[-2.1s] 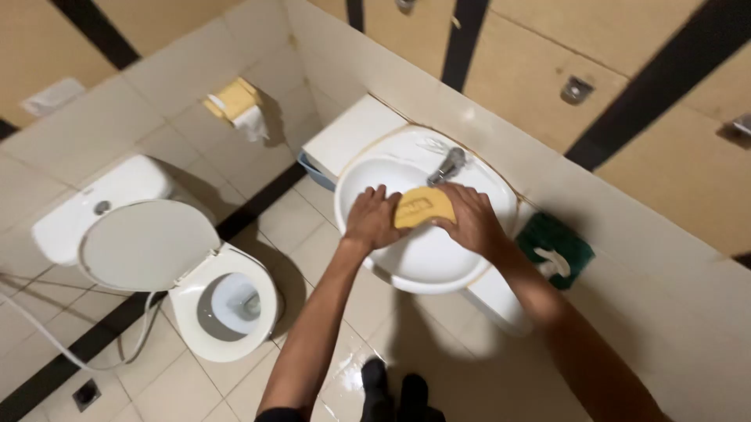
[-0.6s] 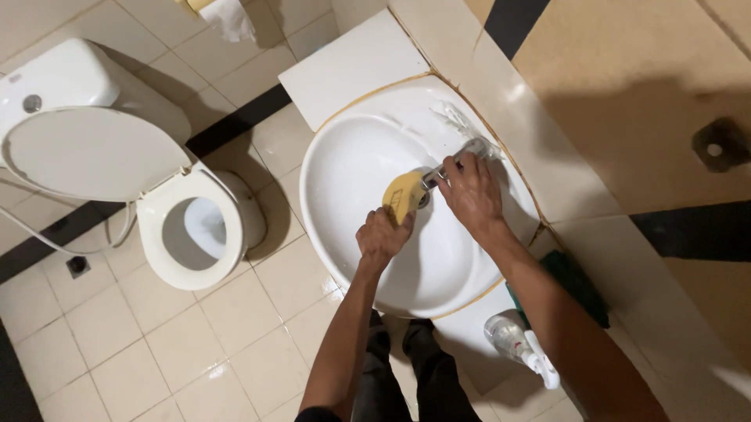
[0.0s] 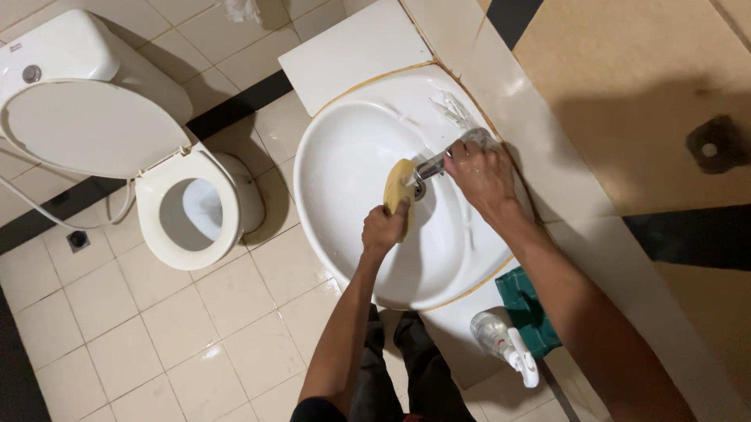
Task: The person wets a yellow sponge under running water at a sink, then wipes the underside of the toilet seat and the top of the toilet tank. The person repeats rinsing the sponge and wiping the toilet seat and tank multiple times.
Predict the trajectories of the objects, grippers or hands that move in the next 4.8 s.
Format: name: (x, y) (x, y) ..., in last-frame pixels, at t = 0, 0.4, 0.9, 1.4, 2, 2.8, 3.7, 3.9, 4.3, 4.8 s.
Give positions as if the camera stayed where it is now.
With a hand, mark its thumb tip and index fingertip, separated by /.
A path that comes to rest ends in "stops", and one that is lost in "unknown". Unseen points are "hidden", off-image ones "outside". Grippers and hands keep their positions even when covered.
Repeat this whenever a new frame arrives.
yellow sponge: (399, 197) (403, 189) (393, 169) (384, 170) (377, 168) (381, 172) (398, 167) (395, 160) (411, 171) (420, 192)
chrome faucet lever: (468, 143) (465, 139) (470, 133) (476, 132) stops
left hand: (407, 200)/(395, 220) (396, 188)/(406, 202) (401, 186)/(407, 186) (391, 177)/(401, 184) (385, 177)/(395, 182) (388, 180)/(399, 185) (407, 176)/(415, 183) (406, 168)/(414, 176) (418, 180)/(424, 187) (417, 206)/(414, 184)
right hand: (447, 160)/(462, 157) (446, 160)/(459, 147) (449, 158)/(462, 150) (451, 159)/(466, 150) (453, 157)/(468, 147) (456, 158)/(467, 148) (457, 183)/(467, 185) (458, 188)/(464, 186) (463, 194)/(468, 183) (465, 186)/(463, 175)

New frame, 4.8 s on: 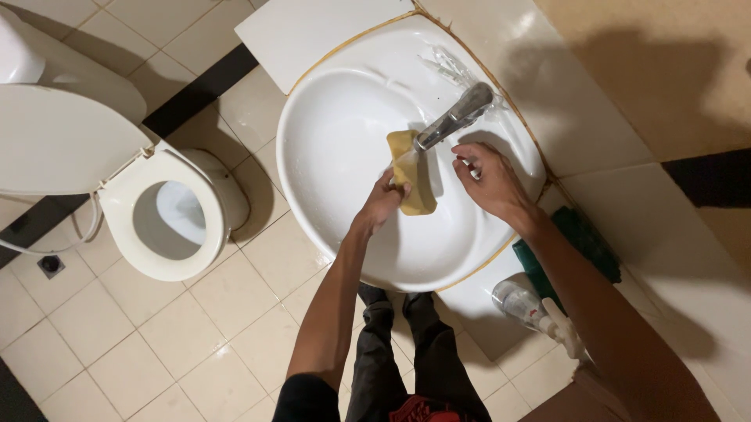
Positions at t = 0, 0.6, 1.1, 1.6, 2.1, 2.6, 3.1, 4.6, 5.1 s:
yellow sponge: (411, 172) (404, 185) (410, 172) (408, 176) (412, 173) (418, 184) (410, 172) (397, 168) (376, 156)
left hand: (410, 188)/(404, 164) (400, 201)/(394, 169) (407, 189)/(399, 158) (406, 192)/(396, 161) (411, 191)/(403, 161) (415, 199)/(410, 170) (409, 186)/(397, 163) (414, 183)/(362, 160) (387, 176)/(350, 152)
right hand: (458, 163)/(455, 151) (447, 168)/(445, 154) (444, 177)/(445, 153) (448, 184)/(452, 155) (454, 188)/(455, 159) (464, 186)/(452, 157) (462, 190)/(457, 157) (419, 183)/(440, 179) (388, 164)/(407, 148)

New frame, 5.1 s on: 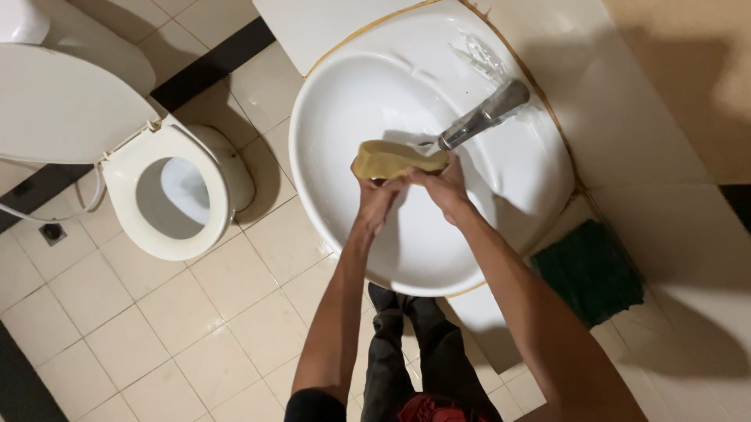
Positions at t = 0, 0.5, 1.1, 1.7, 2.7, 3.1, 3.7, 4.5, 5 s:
yellow sponge: (397, 161) (405, 160) (417, 157) (442, 157) (385, 154) (400, 157) (414, 169) (418, 167) (418, 178)
chrome faucet lever: (505, 101) (505, 101) (505, 101) (505, 101) (505, 101) (505, 101) (505, 101) (508, 104) (525, 129)
left hand: (408, 183)/(369, 155) (397, 178)/(385, 153) (412, 172)/(417, 144) (441, 163)/(438, 152) (375, 166)/(356, 155) (391, 165)/(383, 144) (405, 159)/(403, 144) (416, 159)/(378, 141) (433, 204)/(376, 150)
right hand: (410, 170)/(429, 153) (416, 170)/(439, 137) (429, 172)/(429, 142) (443, 164)/(447, 145) (409, 147)/(414, 140) (441, 147)/(435, 145) (453, 172)/(460, 172) (472, 168)/(500, 109) (446, 209)/(427, 131)

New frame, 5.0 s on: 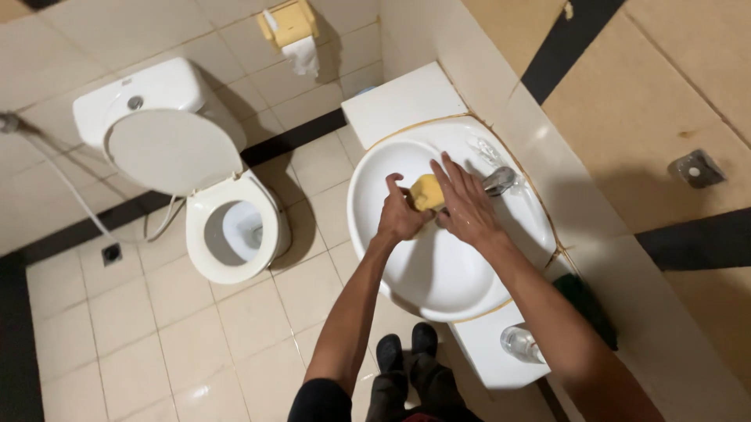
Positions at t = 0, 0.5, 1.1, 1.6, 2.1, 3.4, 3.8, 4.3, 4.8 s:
yellow sponge: (426, 195) (387, 217) (408, 204) (416, 205) (419, 204) (417, 206) (353, 207) (190, 224) (120, 216)
left hand: (434, 215)/(401, 178) (393, 249)/(369, 204) (387, 220)/(390, 205) (398, 213)/(406, 210) (405, 220)/(399, 203) (393, 215)/(399, 203) (336, 231)/(328, 198) (184, 249)/(163, 219) (122, 246)/(88, 214)
right hand: (442, 217)/(435, 161) (409, 222)/(393, 195) (422, 217)/(412, 185) (434, 205)/(427, 203) (430, 217)/(427, 188) (427, 215)/(419, 196) (373, 222)/(350, 187) (218, 228)/(176, 202) (152, 223)/(106, 187)

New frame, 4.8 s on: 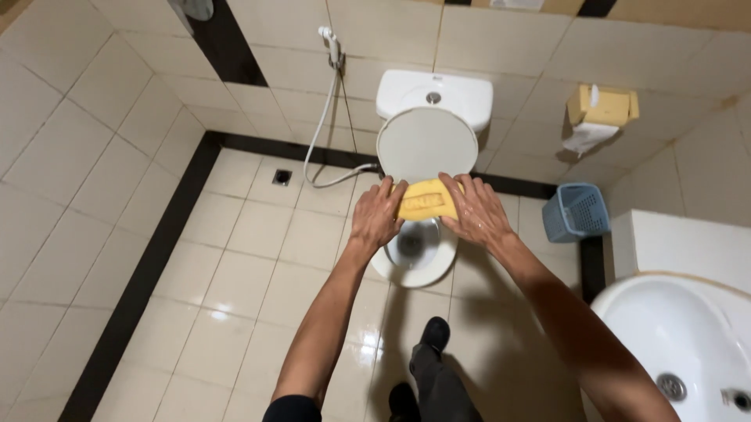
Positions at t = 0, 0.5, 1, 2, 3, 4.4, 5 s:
yellow sponge: (426, 200) (418, 156) (421, 131) (442, 143) (447, 142) (448, 151) (427, 164)
left hand: (400, 222)/(404, 183) (401, 177)/(404, 143) (400, 144)/(405, 123) (420, 149)/(433, 135) (426, 150)/(441, 133) (424, 158)/(436, 141) (408, 166)/(420, 154)
right hand: (445, 221)/(443, 174) (436, 170)/(437, 137) (435, 144)/(431, 123) (455, 158)/(455, 144) (466, 155)/(459, 142) (466, 163)/(459, 149) (435, 181)/(442, 168)

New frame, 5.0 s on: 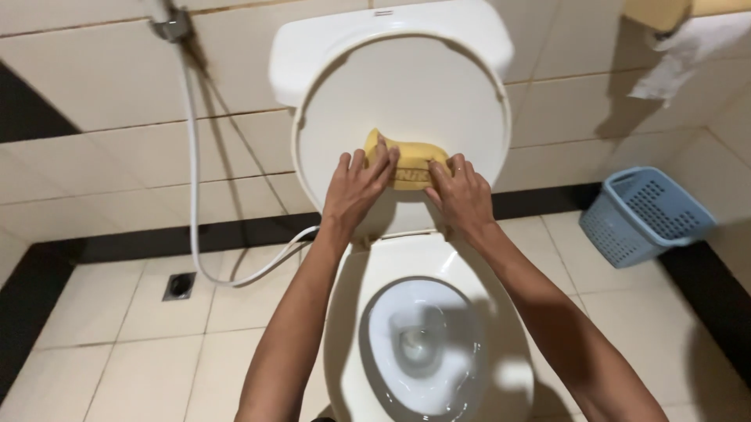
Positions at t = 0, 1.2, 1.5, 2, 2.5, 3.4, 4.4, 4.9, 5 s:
yellow sponge: (407, 164) (453, 173) (414, 190) (363, 204) (450, 185) (373, 184) (431, 171) (402, 187) (382, 178)
left hand: (373, 174)/(392, 144) (421, 182)/(435, 156) (383, 204)/(396, 178) (332, 232)/(341, 201) (423, 188)/(437, 164) (342, 209)/(347, 183) (394, 182)/(402, 155) (366, 216)/(375, 179) (347, 199)/(356, 168)
right hand: (428, 193)/(435, 165) (475, 201)/(479, 172) (434, 216)/(438, 194) (402, 217)/(380, 194) (470, 213)/(475, 187) (407, 185)/(391, 170) (461, 183)/(457, 163) (430, 197)/(426, 180) (418, 183)/(408, 167)

